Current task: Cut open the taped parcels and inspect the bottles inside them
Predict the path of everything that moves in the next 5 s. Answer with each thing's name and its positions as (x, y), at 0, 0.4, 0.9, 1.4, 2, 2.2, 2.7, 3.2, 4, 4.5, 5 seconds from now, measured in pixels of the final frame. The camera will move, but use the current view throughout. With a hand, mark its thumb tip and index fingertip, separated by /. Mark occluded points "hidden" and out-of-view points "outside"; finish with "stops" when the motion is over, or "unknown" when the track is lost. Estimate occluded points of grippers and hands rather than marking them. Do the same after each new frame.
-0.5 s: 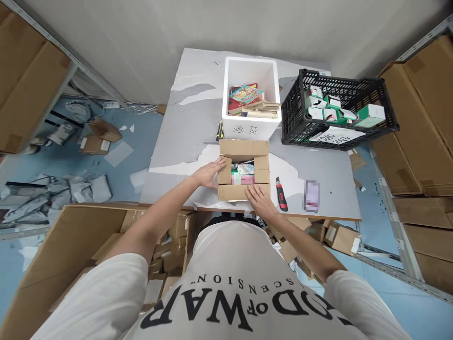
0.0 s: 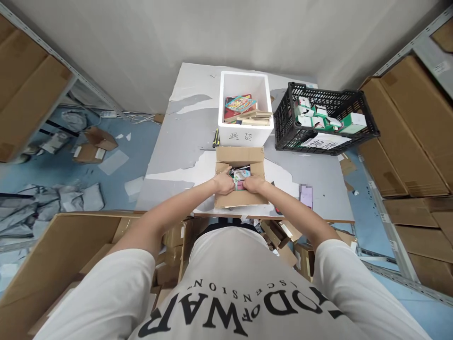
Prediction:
small brown cardboard parcel: (240, 178) (240, 180) (240, 174) (240, 177) (240, 177) (240, 177) (240, 177) (240, 177) (240, 175) (237, 164) (236, 157)
green and white product box: (241, 183) (241, 183) (241, 183) (241, 183) (241, 183) (241, 183) (241, 183) (241, 183) (236, 183) (238, 166) (262, 158)
crumpled white packing paper: hidden (225, 170) (225, 170) (231, 171) (237, 171) (238, 169) (189, 182) (186, 184) (193, 187) stops
crumpled pale printed wrapper: (241, 174) (241, 174) (241, 174) (239, 174) (239, 170) (239, 170) (193, 196) (194, 205) (206, 202) (215, 199) (215, 199)
left hand: (235, 189)/(229, 190) (230, 198)/(220, 174) (228, 197)/(216, 168) (230, 171)/(235, 169) (233, 171)/(232, 172) (230, 164)/(230, 167) (179, 195)/(185, 185) (192, 193)/(193, 186) (228, 192)/(231, 189) (229, 183)/(230, 179) (230, 174)/(230, 172)
right hand: (246, 185)/(246, 189) (252, 197)/(264, 174) (250, 194)/(266, 173) (245, 173)/(238, 170) (241, 174)/(238, 170) (243, 166)/(239, 164) (201, 195)/(195, 191) (195, 201)/(191, 196) (228, 187)/(221, 181) (231, 172)/(228, 164) (258, 167)/(264, 155)

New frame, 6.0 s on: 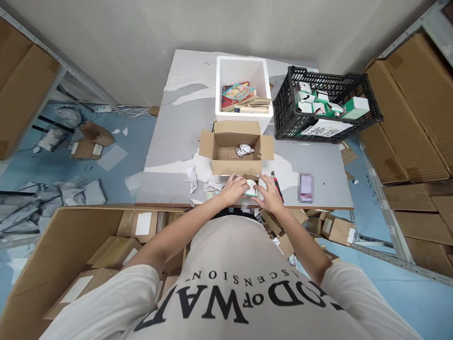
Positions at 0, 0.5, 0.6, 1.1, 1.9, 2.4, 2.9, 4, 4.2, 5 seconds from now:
cream white bottle: hidden (252, 181) (252, 181) (254, 179) (261, 175) (269, 142) (255, 137) (254, 164) (255, 160) (257, 154)
left hand: (247, 196)/(249, 190) (249, 191)/(251, 193) (248, 193)/(250, 196) (253, 200)/(244, 179) (255, 195)/(246, 177) (251, 200)/(231, 177) (256, 156)/(258, 147) (253, 187)/(243, 168) (255, 186)/(236, 165) (250, 184)/(239, 173)
right hand: (252, 198)/(253, 188) (261, 187)/(254, 189) (258, 187)/(254, 189) (255, 191)/(253, 182) (268, 182)/(267, 168) (289, 133)/(292, 111) (278, 155)/(269, 150) (261, 136)/(266, 140) (263, 134)/(270, 132) (287, 126)/(275, 124)

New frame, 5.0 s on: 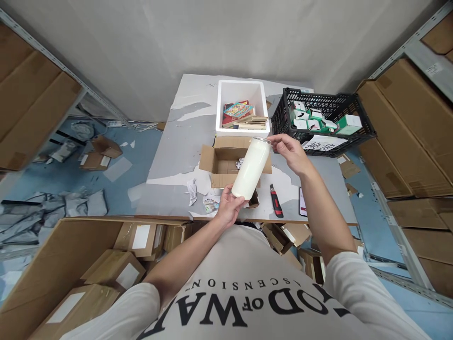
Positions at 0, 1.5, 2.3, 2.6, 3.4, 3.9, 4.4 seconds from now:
cream white bottle: (251, 169) (254, 179) (265, 191) (261, 197) hidden hidden hidden
left hand: (244, 198)/(235, 187) (248, 210)/(236, 194) (253, 211)/(243, 187) (252, 212)/(243, 190) (249, 211)/(245, 190) (247, 206)/(242, 192) (247, 208)/(245, 197)
right hand: (276, 144)/(267, 142) (263, 158)/(268, 152) (283, 199)/(294, 191) (273, 208)/(278, 197) (251, 203)/(248, 201) (248, 203)/(243, 196) (254, 207)/(253, 200)

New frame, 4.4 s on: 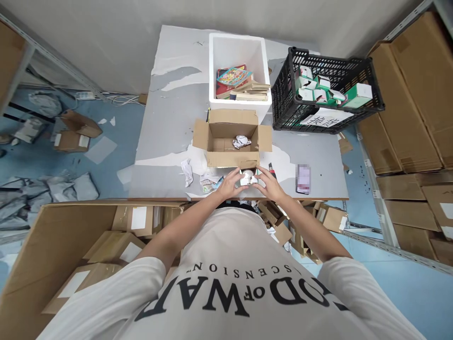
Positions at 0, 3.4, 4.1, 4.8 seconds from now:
small brown cardboard parcel: (233, 140) (239, 145) (241, 165) (242, 164)
left hand: (246, 188)/(244, 177) (215, 165)/(214, 166) (217, 170)/(218, 172) (222, 182)/(218, 168)
right hand: (254, 187)/(253, 179) (258, 167)/(255, 170) (268, 170)/(263, 173) (265, 178)/(263, 175)

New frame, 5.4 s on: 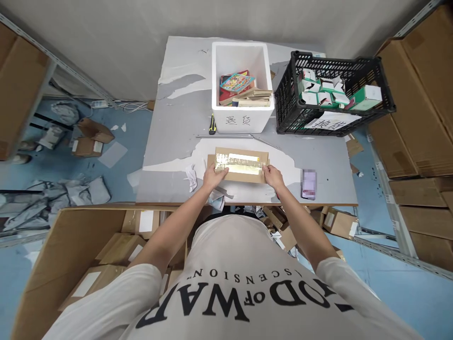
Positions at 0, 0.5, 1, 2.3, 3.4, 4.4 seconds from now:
red and black utility knife: (277, 177) (276, 178) (253, 153) (291, 165) (285, 188) (284, 179)
left hand: (228, 169)/(221, 165) (228, 168)/(219, 165) (235, 186)/(229, 170) (237, 180)/(230, 167) (241, 182)/(230, 157) (234, 174)/(226, 154)
right hand: (263, 165)/(263, 171) (274, 183)/(280, 178) (263, 166)/(258, 153) (299, 174)/(293, 164) (288, 190)/(283, 182) (287, 181)/(289, 180)

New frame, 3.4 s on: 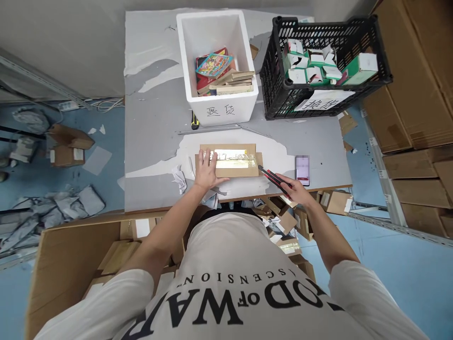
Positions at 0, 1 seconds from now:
red and black utility knife: (276, 181) (277, 169)
left hand: (230, 180)/(216, 154) (222, 172)/(210, 152)
right hand: (280, 183)/(275, 174) (280, 171)/(282, 169)

